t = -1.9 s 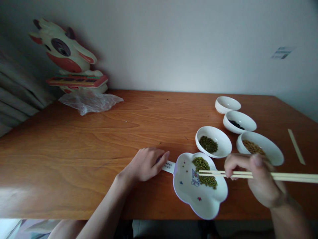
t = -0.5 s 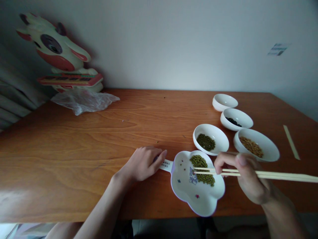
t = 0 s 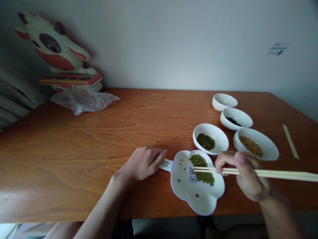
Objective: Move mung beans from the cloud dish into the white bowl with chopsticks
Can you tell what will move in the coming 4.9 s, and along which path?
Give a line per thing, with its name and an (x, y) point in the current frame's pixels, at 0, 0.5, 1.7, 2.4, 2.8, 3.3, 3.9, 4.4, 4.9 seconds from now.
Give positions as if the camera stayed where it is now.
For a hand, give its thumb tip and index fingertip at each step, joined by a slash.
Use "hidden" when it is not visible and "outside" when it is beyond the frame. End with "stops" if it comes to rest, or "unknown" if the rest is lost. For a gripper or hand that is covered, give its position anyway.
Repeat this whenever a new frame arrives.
pair of wooden chopsticks: (256, 173) (272, 163) (253, 174) (283, 171) (262, 173) (258, 174) (276, 172) (258, 171) (255, 170)
right hand: (238, 157)/(223, 176) (307, 148)/(250, 160) (232, 158)/(219, 177) (302, 152)/(250, 169) (237, 157)/(226, 176) (238, 159)/(223, 178) (272, 153)/(237, 175) (238, 154)/(224, 174) (235, 154)/(223, 176)

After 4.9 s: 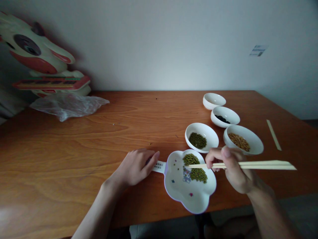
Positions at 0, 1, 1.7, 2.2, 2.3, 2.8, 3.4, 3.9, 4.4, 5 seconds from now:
pair of wooden chopsticks: (241, 165) (243, 167) (241, 165) (241, 166) (243, 166) (241, 165) (290, 157) (283, 171) (246, 176) (232, 181)
left hand: (159, 156)/(151, 166) (159, 155)/(152, 166) (159, 155)/(151, 166) (159, 155)/(152, 166) (159, 155)/(152, 166) (159, 155)/(152, 166) (158, 156)/(155, 164) (163, 160)/(158, 168) (163, 159)/(155, 165) (165, 163)/(157, 170)
right hand: (223, 151)/(213, 173) (224, 153)/(213, 172) (224, 151)/(213, 172) (224, 153)/(214, 172) (226, 153)/(214, 172) (223, 152)/(214, 173) (292, 136)/(241, 147) (251, 150)/(237, 170) (220, 162)/(223, 176) (208, 164)/(208, 180)

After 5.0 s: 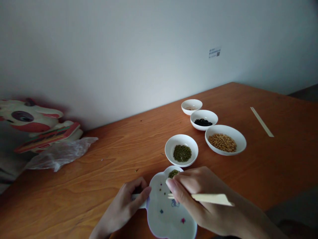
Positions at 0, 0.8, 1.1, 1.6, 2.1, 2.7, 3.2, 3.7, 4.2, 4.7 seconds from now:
pair of wooden chopsticks: (201, 198) (212, 181) (230, 166) (230, 197) (222, 189) (204, 198) (211, 204) (225, 213) outside outside
cloud-shaped dish with purple rim and handle: (172, 203) (172, 206) (171, 206) (170, 210) (172, 209) (167, 209) (165, 208) (162, 209) (162, 213) (165, 210)
left hand: (150, 189)/(145, 199) (150, 190)/(154, 184) (150, 189)/(151, 188) (124, 203)/(127, 202) (124, 202)/(132, 201) (124, 204)/(132, 198) (125, 208)/(128, 198) (124, 208)/(130, 199) (121, 213)/(129, 204) (129, 209)/(135, 212)
right hand: (172, 185)/(180, 203) (184, 169)/(192, 183) (195, 162)/(202, 178) (220, 174)/(217, 198) (213, 169)/(212, 188) (199, 186)/(195, 196) (211, 192)/(205, 202) (212, 190)/(206, 201) (240, 219)/(219, 227) (228, 234)/outside

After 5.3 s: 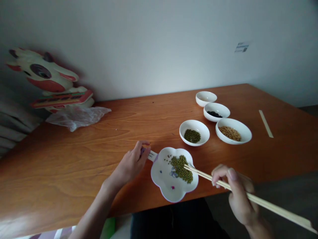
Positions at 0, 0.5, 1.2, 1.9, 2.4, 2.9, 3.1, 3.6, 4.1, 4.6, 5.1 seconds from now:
pair of wooden chopsticks: (247, 195) (216, 151) (208, 154) (197, 158) (199, 159) (199, 137) (203, 142) (202, 138) (204, 138) (204, 140) (206, 143)
cloud-shaped dish with purple rim and handle: (174, 173) (167, 159) (165, 151) (163, 155) (163, 154) (163, 153) (166, 157) stops
left hand: (149, 150)/(149, 147) (148, 132)/(147, 132) (149, 126)/(151, 125) (142, 125)/(150, 129) (145, 126)/(150, 126) (146, 126)/(151, 127) (149, 128)/(153, 133) (149, 129)/(152, 131) stops
right hand: (228, 175)/(216, 187) (202, 140)/(198, 155) (190, 146)/(191, 151) (186, 152)/(184, 157) (188, 153)/(186, 159) (181, 132)/(182, 143) (185, 136)/(185, 146) (192, 129)/(184, 147) (196, 129)/(190, 150) (192, 134)/(188, 152) (193, 137)/(190, 155)

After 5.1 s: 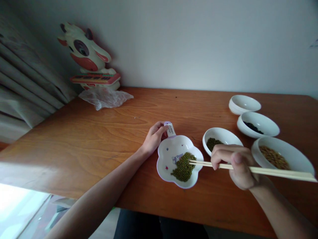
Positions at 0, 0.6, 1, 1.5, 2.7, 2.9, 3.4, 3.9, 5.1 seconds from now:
pair of wooden chopsticks: (252, 170) (273, 152) (277, 148) (256, 161) (263, 172) (263, 171) (261, 169) (274, 168) (246, 174)
cloud-shaped dish with purple rim and handle: (179, 161) (179, 161) (181, 163) (182, 163) (182, 164) (182, 164) (182, 163) (182, 163) (186, 165)
right hand: (234, 155)/(218, 173) outside/(262, 156) outside/(270, 149) (257, 150)/(227, 166) (250, 161)/(229, 173) (254, 159)/(230, 172) (245, 155)/(224, 170) (274, 153)/(233, 169) (247, 164)/(218, 174)

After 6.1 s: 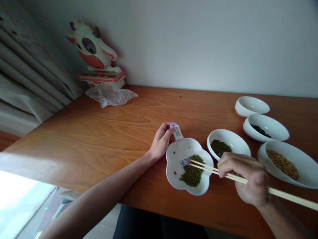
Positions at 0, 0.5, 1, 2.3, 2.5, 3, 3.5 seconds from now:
pair of wooden chopsticks: (256, 185) (260, 183) (260, 182) (259, 186) (260, 186) (263, 187) (271, 185)
right hand: (260, 177)/(225, 181) (268, 176)/(227, 180) (259, 173)/(226, 179) (257, 179)/(225, 184) (260, 179)/(228, 183) (255, 177)/(228, 183) (274, 176)/(235, 183)

